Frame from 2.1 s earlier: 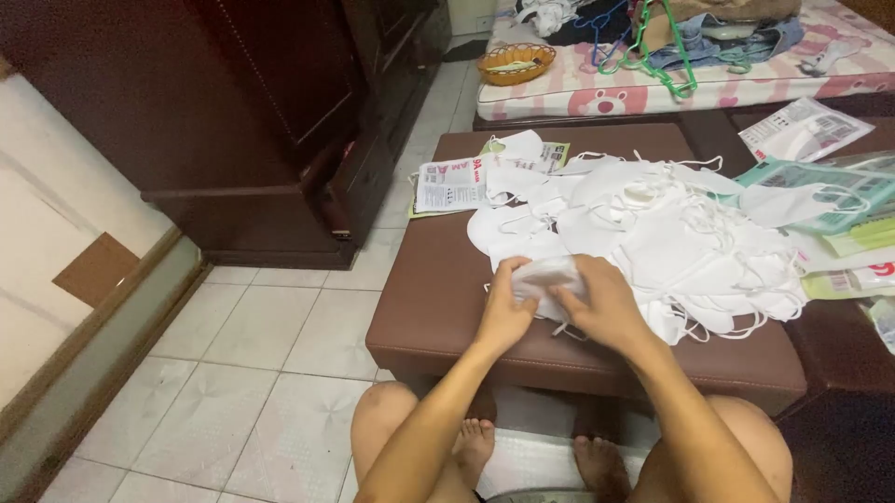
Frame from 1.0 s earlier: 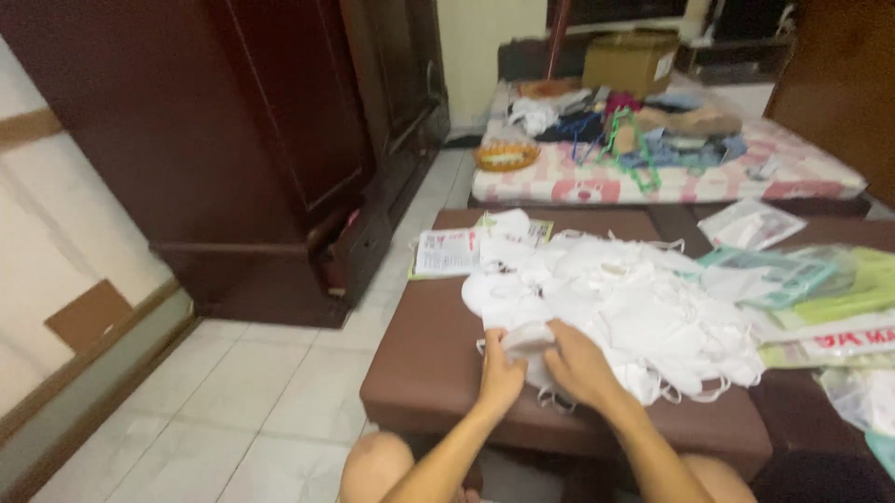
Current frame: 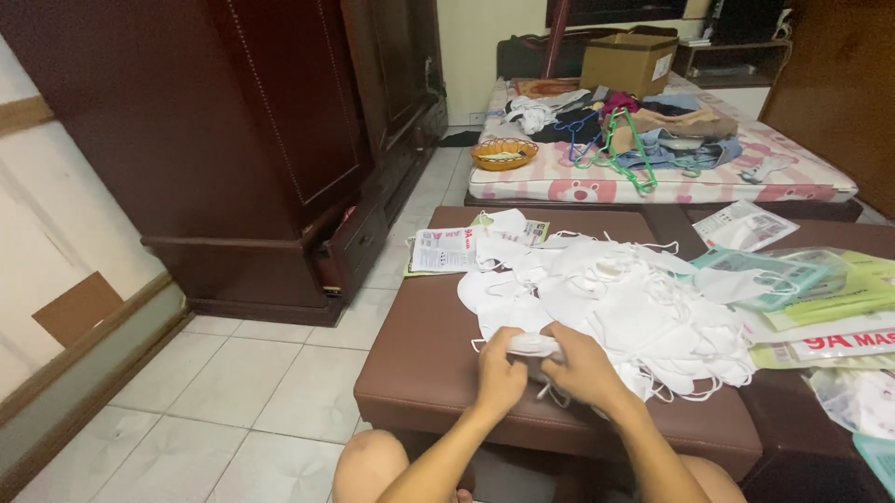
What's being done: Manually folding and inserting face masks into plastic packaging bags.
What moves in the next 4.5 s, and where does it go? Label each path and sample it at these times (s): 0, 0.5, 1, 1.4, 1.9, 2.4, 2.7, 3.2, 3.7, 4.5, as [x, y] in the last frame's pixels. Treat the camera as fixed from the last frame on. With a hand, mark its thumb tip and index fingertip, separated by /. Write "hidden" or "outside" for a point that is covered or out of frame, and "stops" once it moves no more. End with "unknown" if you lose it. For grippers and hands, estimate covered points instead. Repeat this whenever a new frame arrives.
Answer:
stack of white face masks: [534, 348] [536, 343] [553, 352] [572, 367] [545, 371] [549, 365] [557, 361] [570, 361] [550, 359] [554, 336]
clear 9A MASK bag: [443, 250] [443, 250] [443, 250] [443, 250] [439, 249] [437, 255] [440, 249] [451, 221] [491, 308] [484, 295]
left hand: [516, 361]/[526, 339] [525, 334]/[520, 327] [543, 326]/[532, 320] [462, 270]/[465, 268] [492, 262]/[475, 260] [481, 265]/[477, 258] [474, 261]/[479, 239] [437, 243]/[444, 222] [506, 349]/[503, 344] [511, 333]/[502, 333]
right hand: [551, 367]/[545, 345] [537, 349]/[543, 326] [558, 350]/[559, 344] [579, 373]/[574, 371] [555, 374]/[551, 363] [560, 366]/[555, 355] [569, 364]/[562, 354] [584, 366]/[582, 353] [562, 363]/[553, 345] [554, 345]/[563, 337]

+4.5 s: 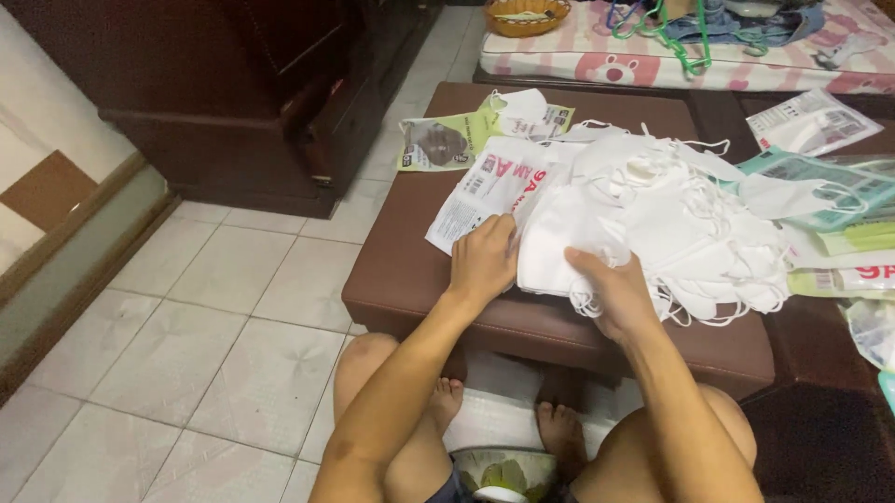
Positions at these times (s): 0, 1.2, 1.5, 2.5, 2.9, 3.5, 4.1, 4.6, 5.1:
stack of white face masks: [568, 245] [562, 264] [568, 262] [557, 238] [543, 249] [541, 253] hidden hidden hidden
clear 9A MASK bag: [489, 193] [495, 162] [514, 178] [543, 233] [540, 249] [542, 257] [513, 209] [555, 276] [544, 286]
left hand: [517, 238]/[508, 238] [514, 236]/[516, 225] [532, 250]/[536, 243] [578, 293]/[579, 290] [517, 231]/[504, 214] [533, 262]/[517, 243] [502, 226]/[483, 212] [504, 235]/[496, 205] [513, 240]/[501, 251]
right hand: [567, 255]/[577, 245] [568, 271]/[578, 247] [570, 262]/[581, 250] [558, 266]/[557, 247] [565, 261]/[567, 238] [571, 277]/[571, 257] [571, 240]/[574, 225] [618, 226]/[611, 240] [595, 236]/[594, 254]

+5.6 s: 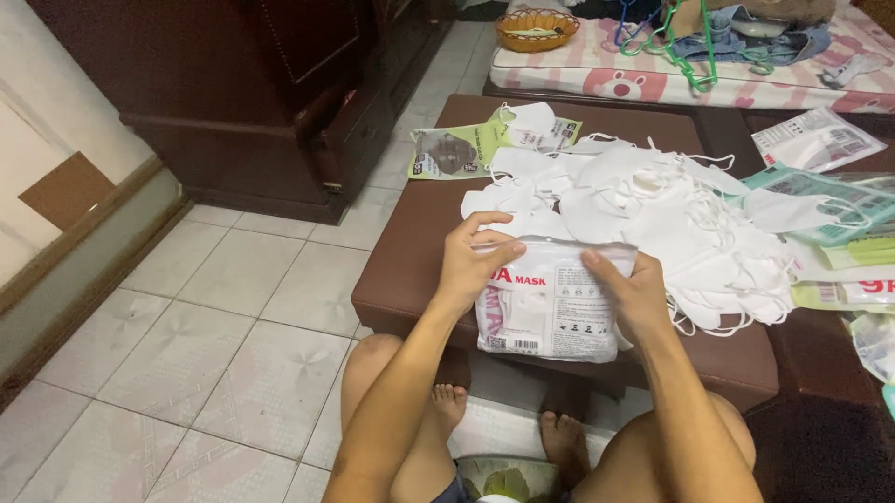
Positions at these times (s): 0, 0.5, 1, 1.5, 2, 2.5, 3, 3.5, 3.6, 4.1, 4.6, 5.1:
clear 9A MASK bag: [551, 299] [549, 319] [553, 324] [551, 325] [542, 314] [549, 311] [612, 311] [680, 314] [680, 315] [665, 318] [649, 120] [456, 128]
green bag with dark mask picture: [454, 151] [454, 151] [454, 151] [454, 151] [454, 151] [454, 151] [454, 151] [454, 151] [454, 151] [454, 151] [454, 150] [489, 197]
left hand: [525, 253]/[512, 220] [528, 273]/[539, 232] [538, 281]/[553, 231] [541, 281]/[550, 229] [527, 270]/[528, 212] [543, 266]/[544, 209] [610, 265]/[641, 227] [639, 271]/[665, 239] [641, 272]/[667, 240] [587, 255]/[588, 203] [434, 174]/[420, 146] [445, 227]/[459, 223]
right hand: [586, 255]/[591, 270] [555, 277]/[560, 280] [555, 281]/[560, 277] [570, 275]/[572, 283] [735, 190]/[745, 144] [611, 238]/[617, 198] [684, 283]/[685, 269] [744, 324]/[743, 325] [746, 325]/[745, 327] [703, 379]/[703, 364] [670, 161]/[680, 132] [465, 130]/[486, 124]

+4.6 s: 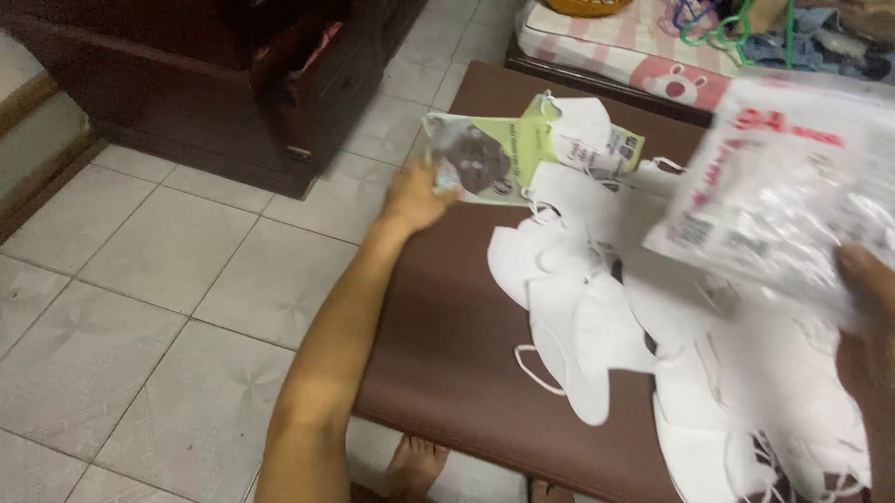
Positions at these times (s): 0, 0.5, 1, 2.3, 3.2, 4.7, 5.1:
clear 9A MASK bag: [790, 189] [486, 124] [503, 130] stops
green bag with dark mask picture: [482, 158] [530, 245] [495, 241] stops
green mask bag with clear window: [587, 145] [587, 145] [587, 145] [732, 151] [559, 317] [691, 326] [682, 332]
white face mask: [580, 122] [580, 122] [580, 122] [806, 125] outside hidden hidden
left hand: [454, 192]/[439, 149] [471, 297]/[489, 287] [471, 175]/[471, 123] [528, 164]/[531, 111] [495, 322]/[487, 283] [560, 324]/[572, 294] [569, 333]/[582, 283]
right hand: [825, 269]/[842, 223] [504, 136]/[532, 129] unknown

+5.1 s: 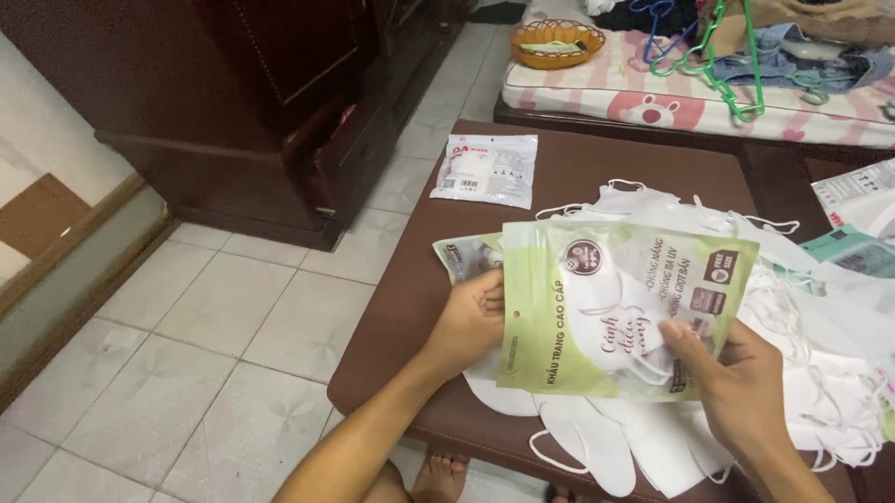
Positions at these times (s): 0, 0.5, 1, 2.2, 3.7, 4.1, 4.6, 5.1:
green mask bag with clear window: [622, 310] [647, 306] outside [787, 202] stops
white face mask: [594, 310] [560, 292] [489, 295] [474, 287] [541, 304] [511, 326] [538, 356] [509, 330]
white face mask: hidden hidden hidden hidden [697, 342] [668, 321] [709, 377] [885, 307]
left hand: [527, 321]/[535, 278] [521, 315]/[531, 295] [450, 288]/[451, 271] [445, 275]/[446, 262] [503, 319]/[509, 299] [487, 308]/[475, 278] [524, 351]/[523, 340] [485, 327]/[489, 322]
right hand: [672, 334]/[666, 329] [721, 326]/[715, 322] outside [734, 165]/[748, 154] [751, 389]/[738, 376] [716, 365]/[709, 344] [714, 379]/[713, 341] outside

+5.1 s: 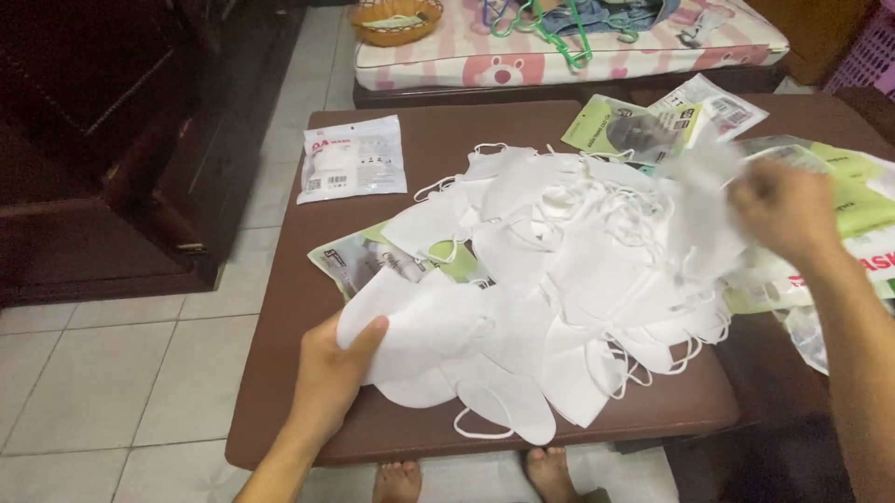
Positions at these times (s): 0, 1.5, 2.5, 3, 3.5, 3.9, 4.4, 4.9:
white face mask: [408, 321] [374, 328] stops
white face mask: [706, 210] hidden [696, 249] stops
small stack of white face masks: hidden [657, 211] [515, 290] [505, 287] [490, 321] [498, 311] [492, 319] [483, 323]
left hand: [380, 327]/[386, 320] [525, 284]/[499, 233] [517, 285]/[490, 255] [458, 272]/[468, 257] [451, 300]/[462, 278] [435, 288]/[429, 315] [387, 278]/[399, 294] [439, 306]/[463, 297]
right hand: [741, 194]/[740, 188] [695, 224]/[667, 192] [516, 280]/[519, 228] [538, 259]/[527, 239] [499, 309]/[512, 270] [512, 310]/[528, 265] [514, 323]/[513, 262] [490, 316]/[495, 289]

